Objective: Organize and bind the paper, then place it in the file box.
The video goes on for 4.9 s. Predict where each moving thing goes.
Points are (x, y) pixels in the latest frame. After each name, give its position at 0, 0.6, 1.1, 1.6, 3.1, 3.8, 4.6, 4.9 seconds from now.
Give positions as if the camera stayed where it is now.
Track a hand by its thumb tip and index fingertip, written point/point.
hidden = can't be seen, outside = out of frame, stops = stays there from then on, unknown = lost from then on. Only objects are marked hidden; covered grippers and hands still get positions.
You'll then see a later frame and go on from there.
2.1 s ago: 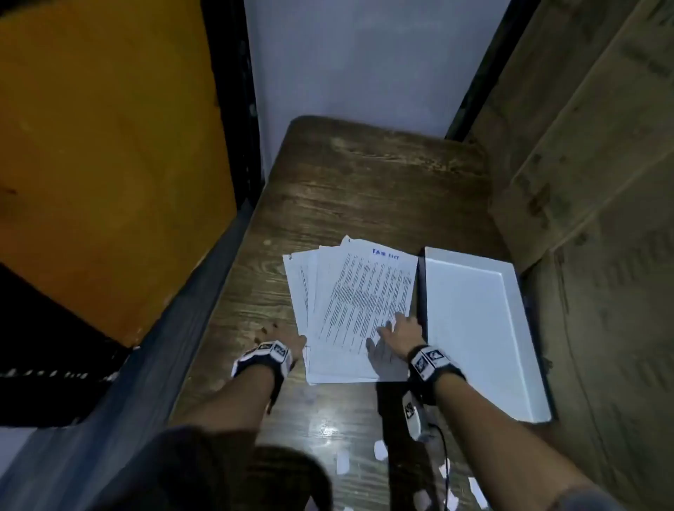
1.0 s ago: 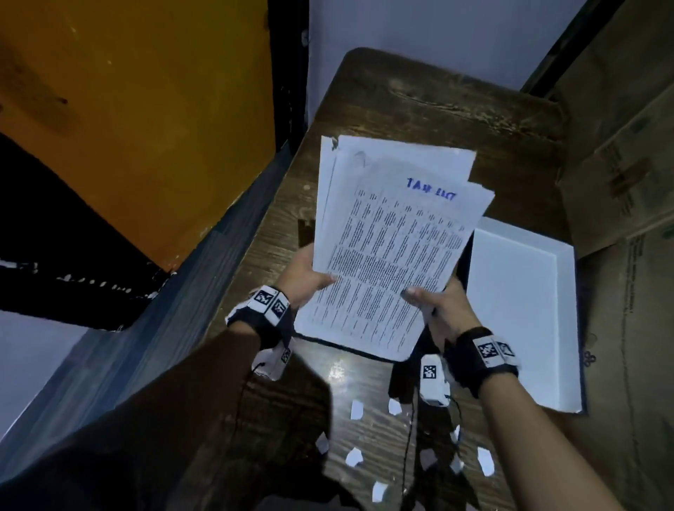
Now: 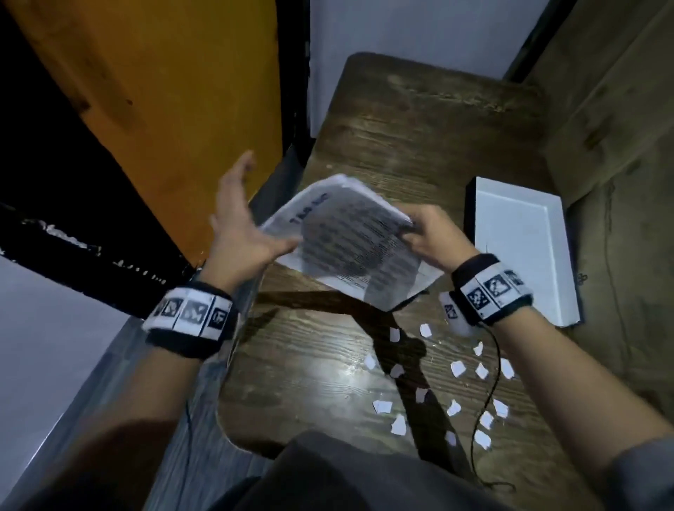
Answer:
stack of printed paper sheets: (350, 240) (353, 227) (344, 254) (360, 225) (366, 255) (347, 275) (349, 306) (356, 304)
left hand: (305, 232)/(260, 157) (278, 243)/(277, 225) (293, 283)/(283, 282) (345, 202)/(345, 182) (320, 240)/(315, 216) (312, 237)/(322, 213) (341, 262)/(342, 258) (352, 261)/(351, 250)
right hand: (398, 233)/(377, 222) (416, 244)/(425, 227) (399, 276)/(404, 262) (405, 255)/(431, 210) (408, 255)/(409, 239) (377, 289)/(377, 273) (468, 318)/(477, 311) (544, 368)/(574, 367)

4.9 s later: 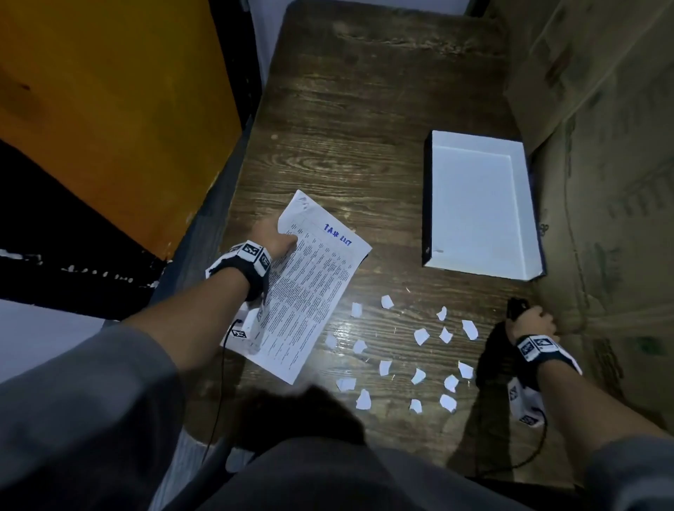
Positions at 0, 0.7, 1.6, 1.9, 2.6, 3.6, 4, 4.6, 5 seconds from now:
stack of printed paper sheets: (302, 287) (304, 286) (281, 296) (278, 295) (281, 311) (327, 252) (408, 158) (480, 215) (489, 195)
black stapler: (517, 316) (405, 214) (339, 202) (339, 200) (356, 205) (505, 325) (506, 328) (509, 332) (510, 335)
left hand: (293, 241)/(295, 229) (302, 242)/(314, 206) (289, 243)/(292, 201) (289, 241)/(297, 200) (315, 249)/(322, 228) (314, 211)/(328, 180) (371, 129)/(390, 77) (446, 231)/(431, 207) (458, 206)/(440, 188)
right hand: (506, 324)/(535, 320) (392, 198)/(407, 197) (330, 182)/(339, 189) (328, 176)/(337, 183) (361, 180)/(362, 189) (500, 330)/(514, 324) (430, 241)/(462, 200) (503, 230)/(519, 221) (512, 214)/(528, 208)

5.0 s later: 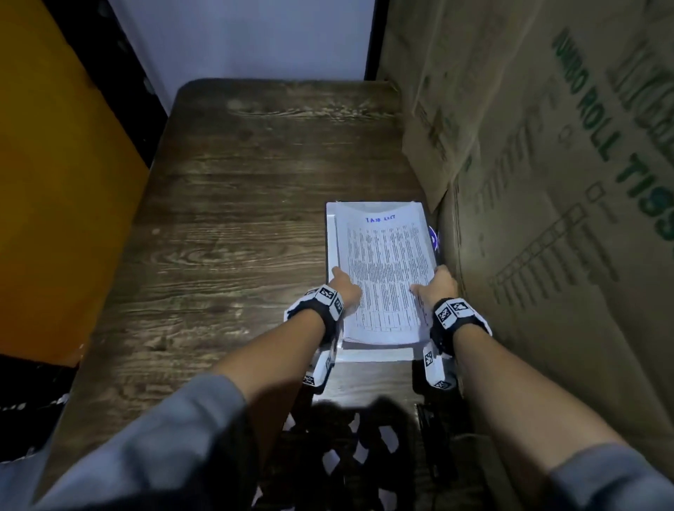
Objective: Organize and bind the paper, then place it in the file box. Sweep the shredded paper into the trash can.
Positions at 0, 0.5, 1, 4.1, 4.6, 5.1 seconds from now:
white paper scraps: (348, 453) (348, 453) hidden (315, 460) (298, 462) (291, 469)
small metal trash can: hidden hidden (60, 485) (27, 509) (33, 501) (48, 493)
left hand: (353, 291)/(335, 269) (340, 317)/(349, 296) unknown
right hand: (415, 289)/(432, 278) (386, 306)/(394, 288) unknown

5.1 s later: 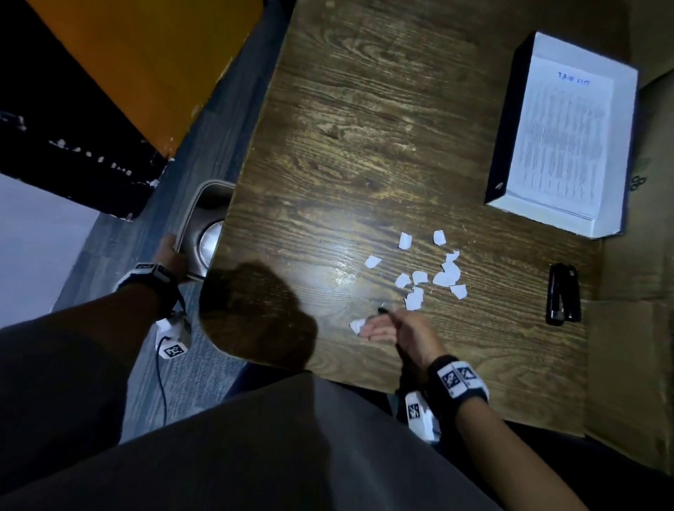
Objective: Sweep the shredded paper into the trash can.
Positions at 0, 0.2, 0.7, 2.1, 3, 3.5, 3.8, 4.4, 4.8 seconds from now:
white paper scraps: (416, 279) (415, 269) (420, 266) (389, 249) (379, 257) (374, 250) (378, 255) (353, 250) (336, 257)
small metal trash can: (207, 232) (207, 232) (208, 229) (210, 222) (210, 215) (212, 220) stops
left hand: (183, 261)/(185, 250) (186, 260)/(186, 249) (189, 251)/(184, 252) (191, 249)/(186, 243) (186, 240)/(181, 236) (199, 239)/(191, 241) (191, 248)/(190, 249) (188, 250)/(185, 245) (181, 250)/(183, 244)
right hand: (389, 306)/(370, 325) (420, 264)/(393, 275) (389, 265)/(368, 275) (372, 267)/(398, 245) (459, 249)/(488, 241) (376, 271)/(394, 243) (374, 286)/(402, 272) (351, 240)/(385, 225) (367, 271)/(398, 252)

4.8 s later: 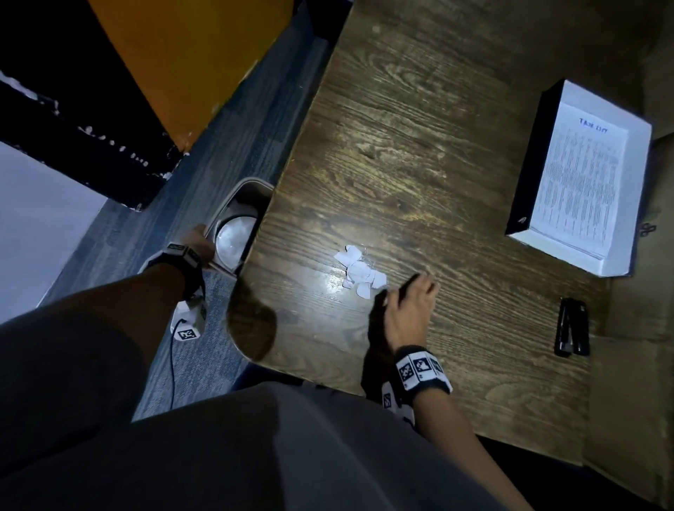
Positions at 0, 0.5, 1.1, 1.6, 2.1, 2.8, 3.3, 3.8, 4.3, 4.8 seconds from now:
white paper scraps: (359, 272) (333, 267) (330, 226) (334, 227) (311, 226) (291, 238) (202, 237) (208, 241) stops
small metal trash can: (238, 229) (238, 233) (239, 233) (235, 230) (232, 226) (231, 233) (228, 225) (231, 237) (228, 243) (225, 243)
left hand: (208, 251)/(210, 245) (209, 255)/(209, 250) (215, 254)/(212, 246) (198, 252)/(199, 248) (187, 247)/(191, 235) (187, 249)/(192, 237) (191, 253)/(190, 244) (185, 250)/(189, 234) (175, 262)/(184, 257) (174, 263)/(183, 257)
right hand: (394, 290)/(424, 274) (338, 286)/(347, 261) (341, 229)/(326, 243) (360, 246)/(394, 234) (331, 217)/(359, 194) (313, 244)/(347, 230) (208, 257)/(219, 222) (262, 237)/(267, 225) (229, 279)/(259, 248) (229, 293)/(209, 282)

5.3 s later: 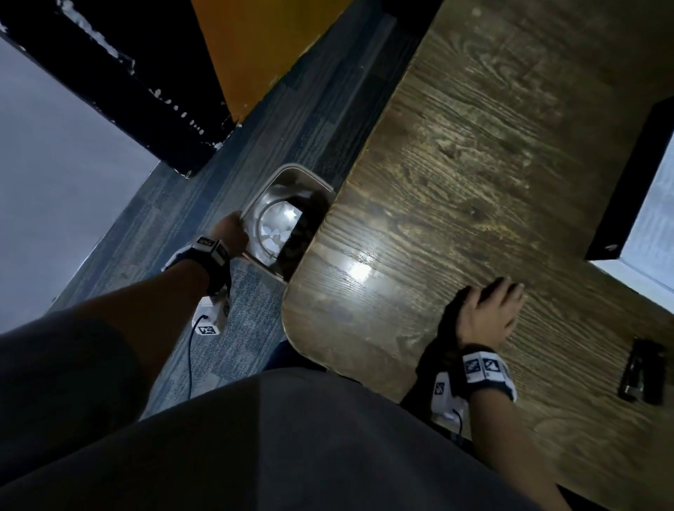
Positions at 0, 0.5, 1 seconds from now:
small metal trash can: (286, 222) (292, 205) hidden
left hand: (239, 234)/(244, 227) (245, 223)/(250, 213) unknown
right hand: (476, 289)/(507, 281) (333, 216)/(363, 198) unknown

